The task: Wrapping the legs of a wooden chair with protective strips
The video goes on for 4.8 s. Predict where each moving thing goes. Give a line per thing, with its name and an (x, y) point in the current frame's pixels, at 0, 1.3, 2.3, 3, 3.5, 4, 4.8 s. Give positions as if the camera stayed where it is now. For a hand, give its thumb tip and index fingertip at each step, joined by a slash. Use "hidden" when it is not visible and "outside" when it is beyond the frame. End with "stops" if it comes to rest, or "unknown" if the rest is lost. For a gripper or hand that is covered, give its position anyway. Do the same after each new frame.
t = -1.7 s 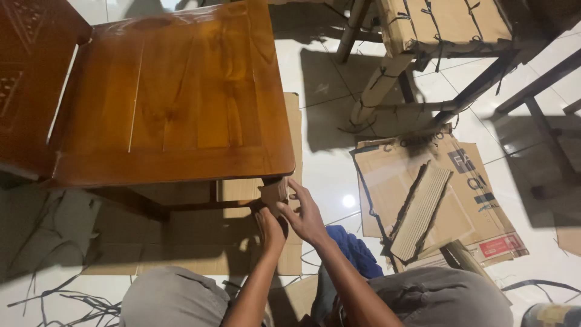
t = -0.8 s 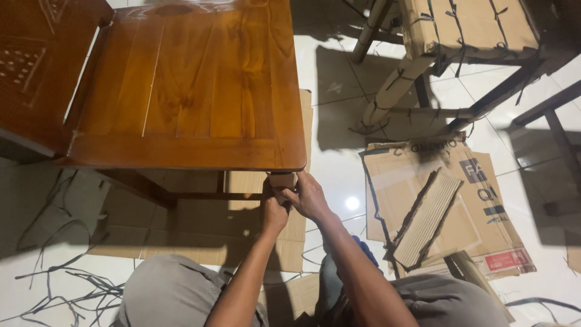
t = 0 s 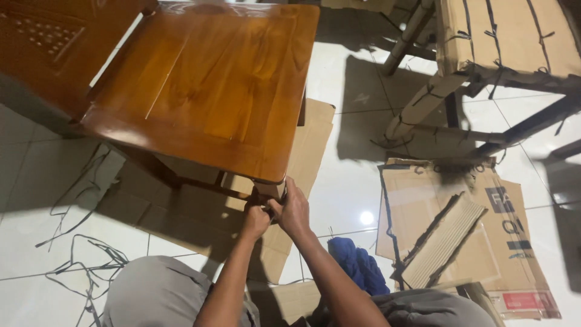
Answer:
brown cardboard wrapping strip: (269, 193) (275, 204) (274, 198) stops
blue cloth: (356, 264) (356, 264) (395, 271) (380, 271) stops
left hand: (265, 215)/(267, 216) (269, 228)/(254, 217) (305, 242)/(302, 232) (300, 247)/(298, 238) (301, 246)/(299, 237) (283, 245)/(283, 236) (220, 252)/(220, 247)
right hand: (269, 203)/(281, 180) (268, 228)/(295, 200) (364, 251)/(364, 242) (326, 248)/(324, 243) (315, 259)/(319, 247) (286, 249)/(285, 244) (221, 262)/(219, 264)

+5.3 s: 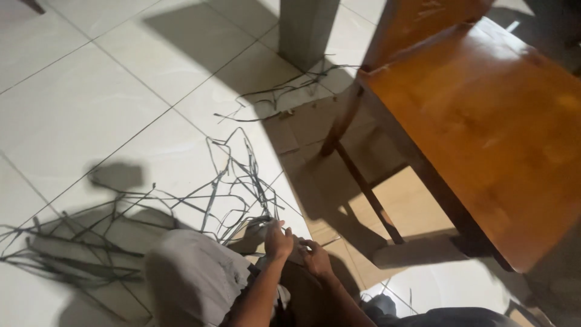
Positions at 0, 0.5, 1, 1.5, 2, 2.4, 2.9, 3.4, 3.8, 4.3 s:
brown cardboard wrapping strip: (418, 251) (418, 251) (418, 251) (418, 251) (418, 251) (418, 251) (418, 251) (418, 251) (402, 244) (421, 241)
black tie string: hidden (278, 225) (297, 232) (281, 226) (287, 227) (293, 238) (322, 227) (390, 268) (408, 261) hidden
left hand: (289, 230)/(284, 223) (273, 229)/(267, 225) (293, 234)/(293, 227) (275, 226)/(279, 225) (287, 212)/(290, 214) (275, 208)/(276, 210) (323, 219)/(325, 219) (401, 257)/(391, 234) (413, 262)/(401, 235) (467, 253)/(432, 223)
right hand: (302, 250)/(302, 243) (297, 254)/(296, 246) (310, 221)/(301, 225) (334, 191)/(329, 190) (289, 231)/(286, 234) (303, 250)/(299, 247) (323, 230)/(322, 229) (399, 287)/(393, 280) (414, 263)/(424, 253) (426, 260)/(428, 256)

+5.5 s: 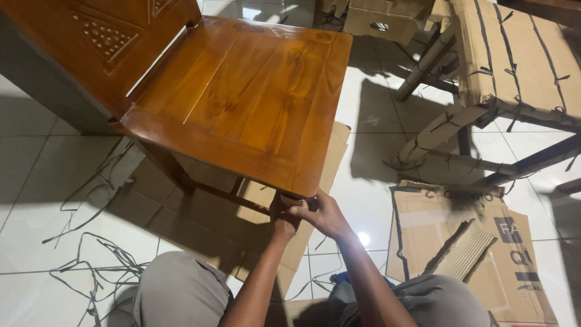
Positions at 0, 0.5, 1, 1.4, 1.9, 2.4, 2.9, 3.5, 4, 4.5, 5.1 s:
black tie string: hidden hidden (277, 200) (277, 207) (273, 205) (288, 210) (294, 210) (301, 217) (302, 225) (300, 223) (305, 227)
left hand: (294, 217)/(294, 198) (285, 214)/(286, 201) (271, 195)/(272, 191) (274, 196)/(265, 184) (258, 209)/(260, 207) (284, 211)/(279, 215) (291, 213)/(296, 212) (298, 215)/(300, 217) (301, 221)/(302, 221) (301, 221)/(305, 222) (301, 226)/(302, 218)
right hand: (297, 207)/(299, 199) (292, 210)/(302, 199) (292, 208)/(301, 198) (289, 208)/(300, 199) (290, 208)/(300, 199) (293, 208)/(303, 195) (301, 206)/(308, 202) (305, 229)/(304, 219) (309, 235)/(305, 237) (305, 228)/(305, 230) (313, 238)/(311, 243)

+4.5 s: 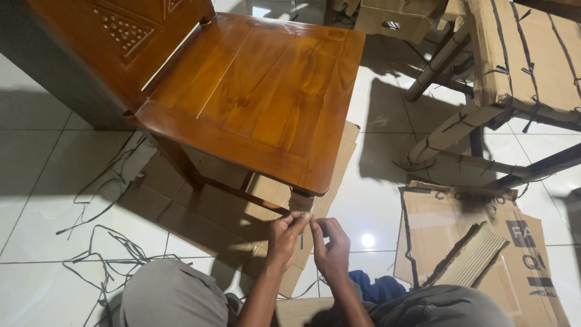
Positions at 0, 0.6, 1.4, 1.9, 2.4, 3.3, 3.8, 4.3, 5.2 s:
black tie string: (308, 220) (312, 225) (308, 219) (303, 216) (301, 213) (308, 214) (308, 213) (310, 212) (315, 211)
left hand: (308, 219)/(312, 220) (308, 223)/(309, 215) (308, 224)/(313, 223) (307, 226)/(310, 223) (298, 219)/(296, 221) (301, 216)/(305, 215) (305, 224)/(305, 215) (301, 222)/(302, 222) (304, 219)/(314, 217)
right hand: (312, 225)/(312, 228) (320, 236)/(318, 240) (313, 221)/(315, 216) (306, 213)/(311, 218) (309, 221)/(306, 215) (311, 219)/(313, 215) (314, 223)/(311, 217) (326, 215)/(323, 214) (323, 214)/(323, 214)

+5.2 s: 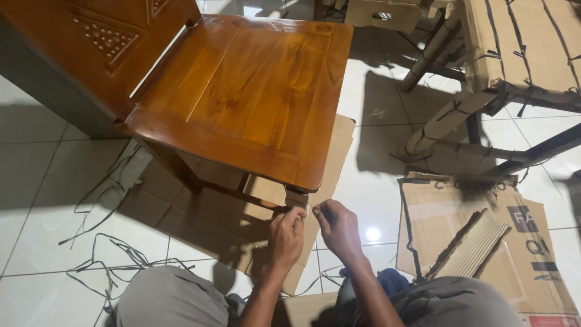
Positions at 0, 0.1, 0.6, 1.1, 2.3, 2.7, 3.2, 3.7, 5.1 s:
left hand: (298, 219)/(307, 217) (297, 220)/(307, 218) (292, 218)/(302, 217) (293, 223)/(299, 214) (297, 211)/(297, 210) (297, 208)/(299, 207) (296, 210)/(298, 206) (298, 214)/(297, 210) (302, 215)/(301, 210)
right hand: (315, 213)/(316, 213) (315, 213)/(317, 214) (314, 206)/(317, 207) (307, 212)/(301, 209) (305, 212)/(302, 209) (306, 212)/(310, 210) (306, 216)/(306, 208) (306, 215)/(305, 212) (313, 219)/(314, 217)

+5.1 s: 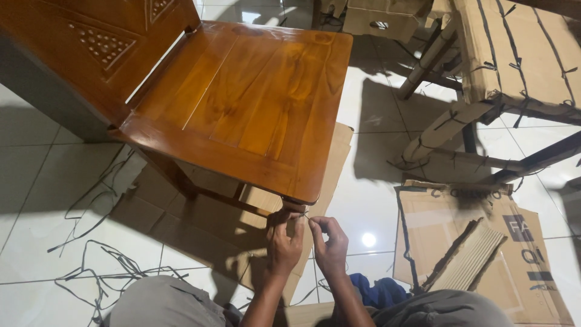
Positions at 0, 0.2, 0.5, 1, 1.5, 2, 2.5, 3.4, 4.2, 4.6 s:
black tie string: (304, 215) (303, 218) (302, 218) (301, 222) (299, 220) (296, 221) (291, 212) stops
black tie string: hidden hidden hidden hidden hidden hidden hidden (215, 305) (235, 263) (257, 263)
left hand: (300, 222)/(299, 216) (300, 221)/(294, 228) (298, 217)/(294, 215) (303, 221)/(300, 221) (297, 222)/(295, 223) (294, 229)/(292, 229) (270, 243)/(266, 244) (199, 275)/(192, 271) (250, 273)/(242, 260) (249, 253)/(258, 251)
right hand: (311, 225)/(312, 223) (309, 227)/(310, 227) (310, 229)/(311, 230) (303, 239)/(304, 239) (306, 236)/(305, 236) (302, 234)/(301, 236) (269, 242)/(269, 244) (226, 278)/(228, 278) (237, 243)/(236, 242) (252, 244)/(251, 250)

